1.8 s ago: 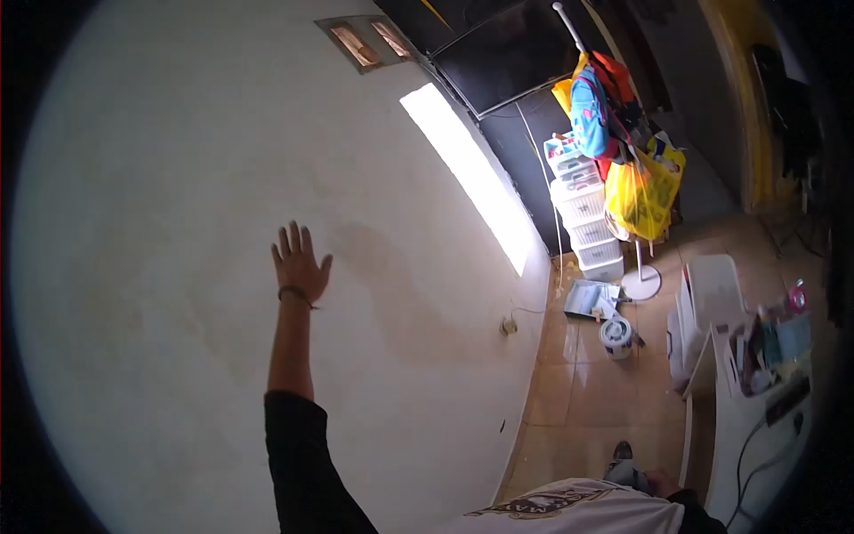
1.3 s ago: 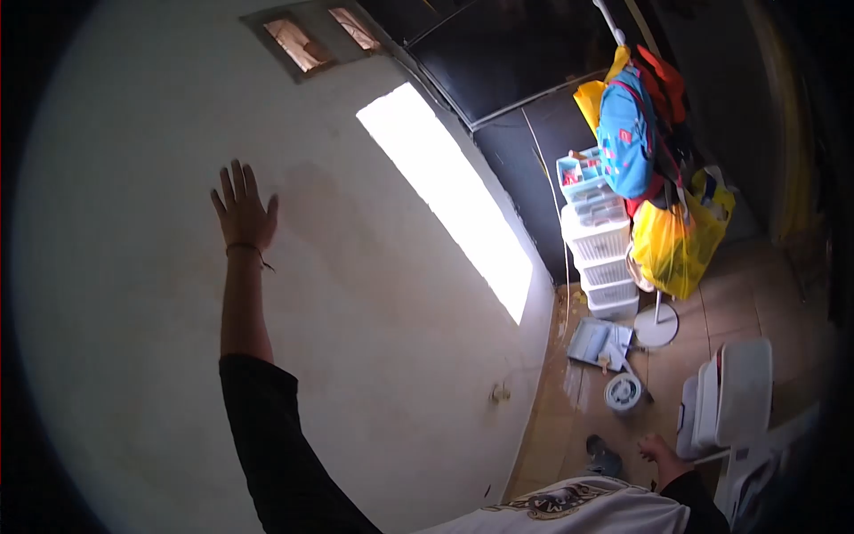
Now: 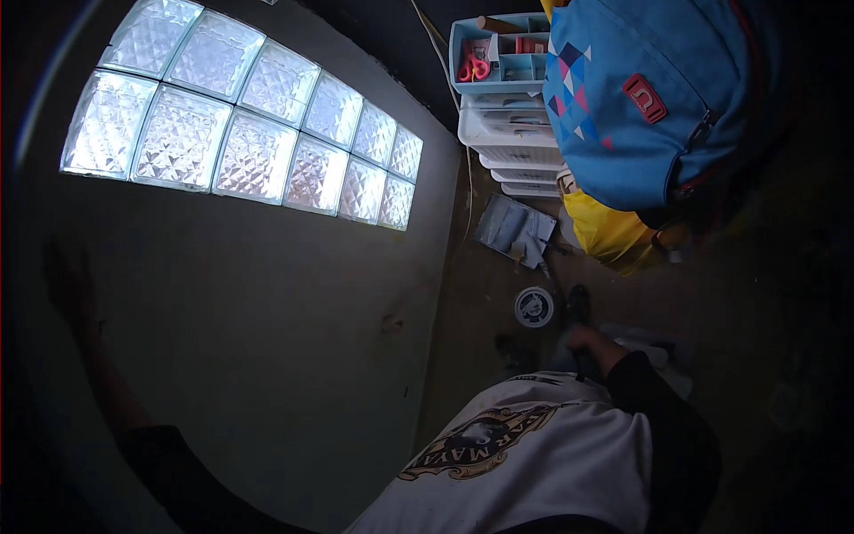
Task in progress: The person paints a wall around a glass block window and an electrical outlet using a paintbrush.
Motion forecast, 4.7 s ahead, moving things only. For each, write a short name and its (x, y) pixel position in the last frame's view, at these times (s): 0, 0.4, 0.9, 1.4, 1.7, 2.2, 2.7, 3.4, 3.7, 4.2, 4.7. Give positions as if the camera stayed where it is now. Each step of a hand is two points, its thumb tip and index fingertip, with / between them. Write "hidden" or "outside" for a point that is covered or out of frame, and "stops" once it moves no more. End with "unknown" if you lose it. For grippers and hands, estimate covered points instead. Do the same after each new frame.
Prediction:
left hand: (77, 249)/(55, 237) (224, 296)/(200, 282) (475, 405)/(477, 408) (459, 377)/(462, 383) (400, 292)/(402, 294) (402, 279)/(395, 280) (461, 285)/(457, 283) (424, 266)/(397, 271) (424, 270)/(398, 272) (436, 298)/(421, 293) (366, 327)/(351, 337)
right hand: (566, 350)/(572, 346) (565, 354)/(573, 349) (557, 374)/(564, 369) (563, 348)/(569, 346) (527, 282)/(531, 280) (517, 271)/(518, 265) (546, 269)/(555, 271) (545, 274)/(550, 270) (544, 270)/(550, 265) (540, 259)/(543, 252) (571, 259)/(572, 250)

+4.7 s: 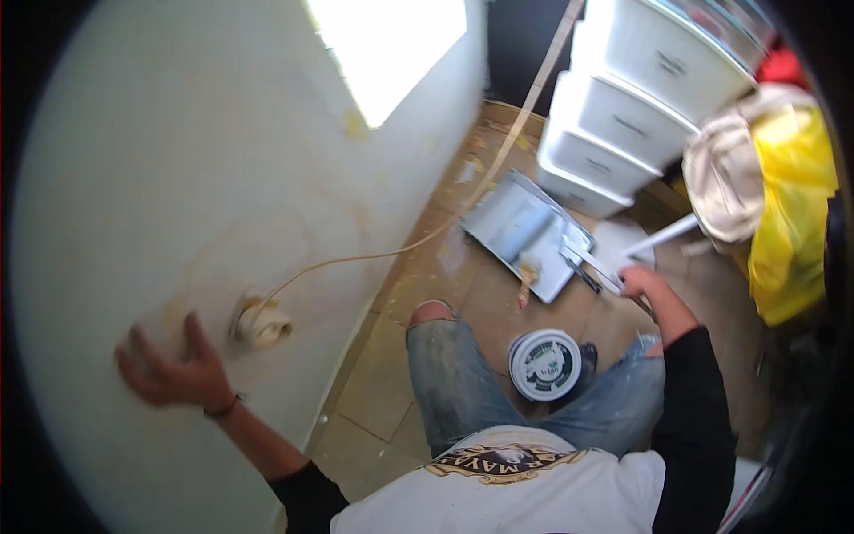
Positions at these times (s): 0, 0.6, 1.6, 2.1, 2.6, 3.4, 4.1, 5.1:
white paint bucket with green-labelled lid: (544, 366) (544, 366) (544, 366) (544, 366) (544, 366) (544, 364) (482, 324) (471, 309)
paint roller with black handle: (523, 231) (523, 231) (523, 231) (527, 229) (539, 247) stops
wooden-handled paintbrush: (527, 279) (527, 279) (527, 279) (528, 276) (552, 282) (570, 254) (557, 272) (508, 211)
left hand: (187, 312)/(133, 324) (185, 322)/(133, 332) (519, 332)/(504, 323) (524, 303)/(520, 310) (542, 304)/(537, 314) (536, 343)/(525, 335) (459, 306)/(448, 307) (471, 283)/(454, 281)
right hand: (622, 296)/(623, 284) (621, 332)/(620, 324) (592, 288)/(599, 272) (599, 271)/(603, 266) (607, 297)/(610, 288) (572, 264)/(571, 258) (566, 275)/(558, 270) (516, 217)/(509, 214)

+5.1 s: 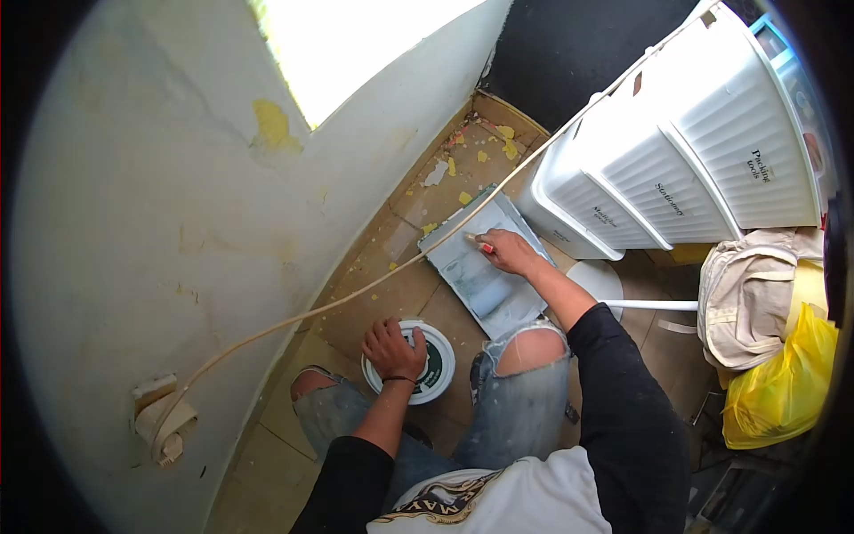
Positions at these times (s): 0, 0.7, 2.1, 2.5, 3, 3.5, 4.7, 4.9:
wooden-handled paintbrush: (478, 242) (506, 243) (526, 226) (503, 110) (487, 104) (470, 105) (437, 142) (467, 120)
right hand: (486, 251)/(479, 244) (502, 250)/(503, 252) (541, 229)/(531, 223) (509, 123)/(510, 118) (488, 118)/(487, 113) (482, 125)/(482, 122) (473, 142)/(464, 137) (472, 139)/(469, 135)

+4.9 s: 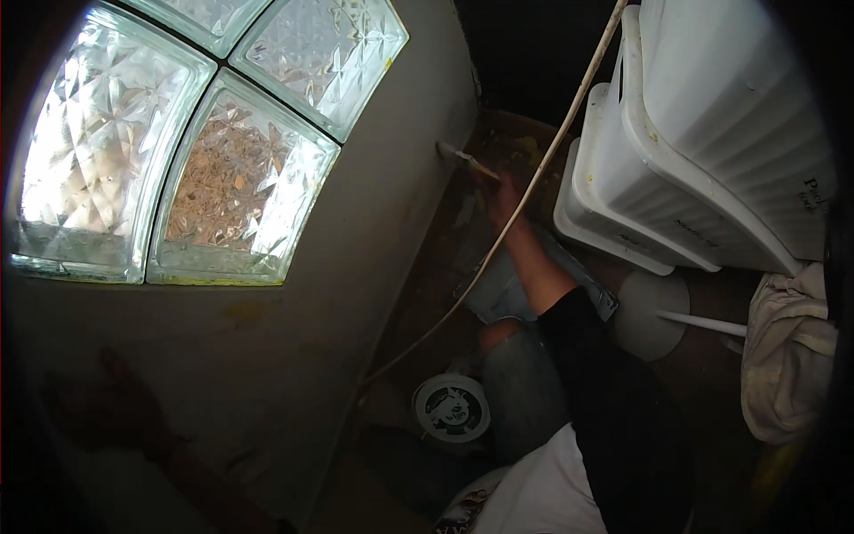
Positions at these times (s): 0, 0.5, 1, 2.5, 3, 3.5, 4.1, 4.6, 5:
wooden-handled paintbrush: (467, 160) (520, 265) (530, 274) (432, 206) (426, 245) (485, 137) (491, 133) (482, 150) (443, 207)
left hand: (88, 342)/(49, 365) (99, 339)/(79, 376) (98, 340)/(70, 377) (99, 346)/(47, 368) stops
right hand: (477, 181)/(475, 175) (519, 259)/(524, 261) (526, 275)/(535, 270) (467, 185)/(464, 188) (456, 229)/(454, 228) (496, 154)/(496, 149) (511, 139)/(508, 138) (506, 150)/(504, 145) (471, 204)/(469, 205)

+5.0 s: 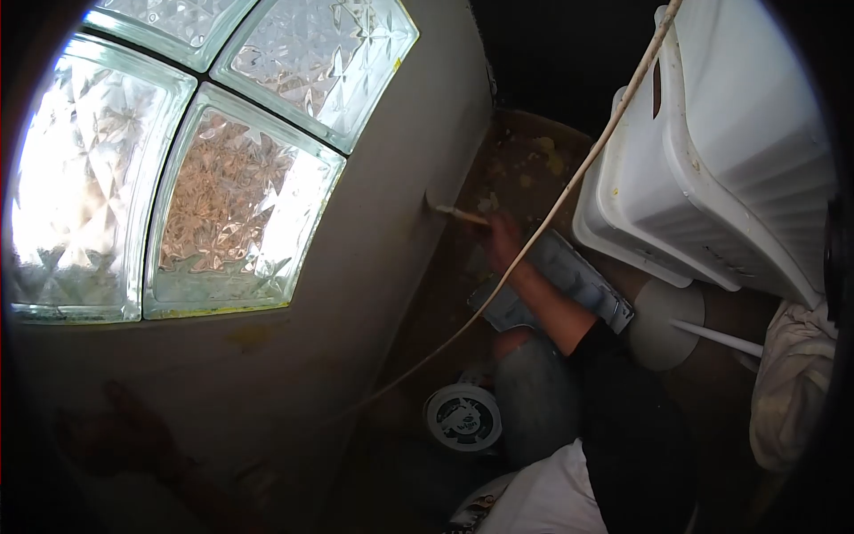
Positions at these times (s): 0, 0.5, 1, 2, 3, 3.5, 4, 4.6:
wooden-handled paintbrush: (458, 214) (498, 148) (438, 221) (545, 280) (503, 80) (509, 61) (508, 42) (454, 128)
right hand: (486, 211)/(484, 211) (519, 164)/(513, 160) (474, 208)/(475, 213) (545, 278)/(556, 277) (547, 95)/(536, 103) (541, 75)/(535, 81) (541, 59)/(539, 72) (488, 127)/(492, 146)

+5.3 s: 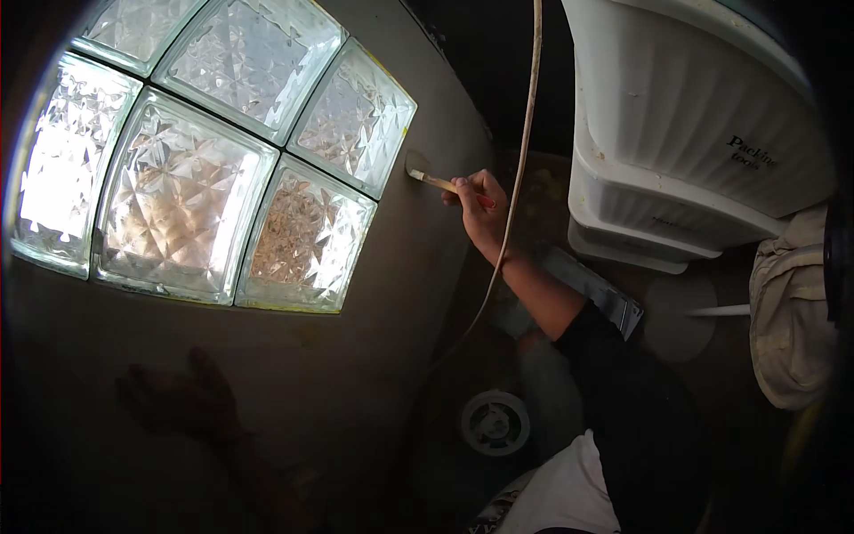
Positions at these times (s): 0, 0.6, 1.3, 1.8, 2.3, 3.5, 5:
wooden-handled paintbrush: (439, 183) (453, 161) (480, 162) (532, 291) (544, 300) (584, 300) (472, 262)
right hand: (467, 177)/(469, 190) (483, 160)/(487, 174) (502, 163)/(505, 172) (534, 283)/(542, 283) (545, 300)/(550, 294) (581, 289)/(585, 300) (488, 256)/(482, 254)

